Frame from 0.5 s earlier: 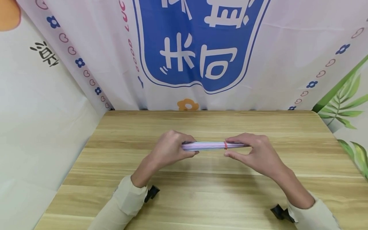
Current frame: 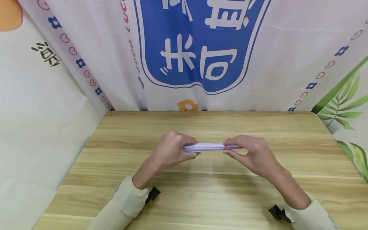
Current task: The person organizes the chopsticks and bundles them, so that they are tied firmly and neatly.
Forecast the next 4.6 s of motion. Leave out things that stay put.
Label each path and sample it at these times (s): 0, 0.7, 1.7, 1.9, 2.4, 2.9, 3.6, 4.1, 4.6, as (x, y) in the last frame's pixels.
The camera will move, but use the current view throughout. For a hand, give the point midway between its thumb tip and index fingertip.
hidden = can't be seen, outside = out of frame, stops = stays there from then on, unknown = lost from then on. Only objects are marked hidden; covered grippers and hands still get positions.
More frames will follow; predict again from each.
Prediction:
red rubber band: (225, 147) (223, 148) (222, 152) (220, 151) (219, 151) (217, 153) (211, 148) (212, 150) (216, 150)
right hand: (218, 150) (219, 150) (211, 154) (215, 153) (214, 152) (209, 153) (226, 149) (231, 153) (234, 153)

